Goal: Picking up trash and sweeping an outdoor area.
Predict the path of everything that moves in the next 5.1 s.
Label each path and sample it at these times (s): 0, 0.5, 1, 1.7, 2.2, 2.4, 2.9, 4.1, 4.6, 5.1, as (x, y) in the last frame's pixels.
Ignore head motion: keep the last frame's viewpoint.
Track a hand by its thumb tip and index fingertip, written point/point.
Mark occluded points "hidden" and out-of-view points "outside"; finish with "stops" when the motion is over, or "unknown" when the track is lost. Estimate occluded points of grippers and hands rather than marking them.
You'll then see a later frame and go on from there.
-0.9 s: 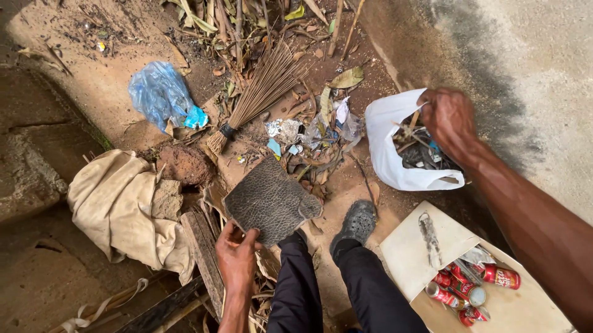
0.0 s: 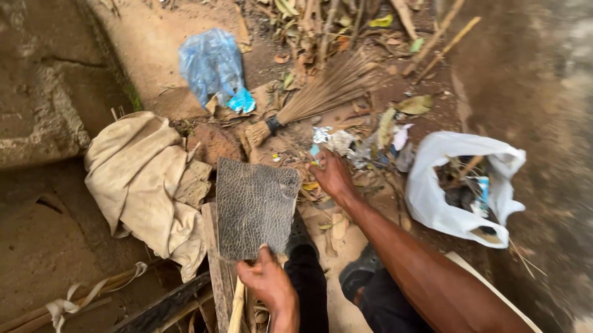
gray textured leather scrap: (256, 207) (207, 177) (230, 194) (301, 180) (310, 168) (304, 176) (298, 188) (309, 197) (298, 209) (304, 221)
straw hand broom: (306, 100) (322, 96) (359, 163) (408, 183) (385, 202) (369, 212) (344, 229) (357, 220) (370, 250) (374, 274)
pile of wrappers and dry leaves: (363, 148) (363, 148) (363, 148) (363, 148) (361, 162) (355, 170) (345, 166) (328, 175) (317, 181) (323, 183)
left hand: (263, 249)/(256, 262) (223, 210)/(219, 225) (233, 231)/(225, 233) (286, 206)/(261, 198) (285, 188)/(269, 171) (288, 201)/(274, 185) (302, 205)/(291, 199) (311, 211)/(302, 208) (299, 225)/(294, 219) (307, 239)/(303, 238)
right hand: (308, 166)/(319, 157) (275, 108)/(278, 122) (351, 201)/(345, 207) (398, 215)/(423, 195) (394, 221)/(383, 219) (380, 228)/(367, 226) (353, 247)/(353, 234) (359, 243)/(367, 227) (382, 297)/(390, 267) outside/(400, 311)

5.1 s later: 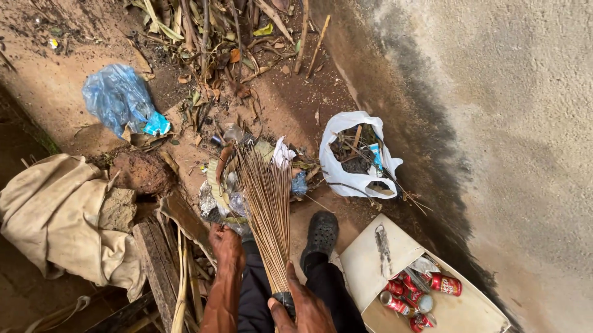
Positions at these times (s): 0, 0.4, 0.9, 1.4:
gray textured leather scrap: (225, 215) (226, 212) (197, 205) hidden
straw hand broom: (272, 240) (272, 242) (261, 232) (308, 236)
pile of wrappers and dry leaves: (243, 178) (239, 174) (207, 174) (184, 166)
left hand: (231, 230)/(226, 229) (230, 222)/(228, 213) (205, 215)/(200, 206) (177, 218)/(161, 204)
right hand: (274, 304)/(295, 264) (285, 308)/(299, 265) (297, 312)/(305, 258) (409, 296)/(388, 270)

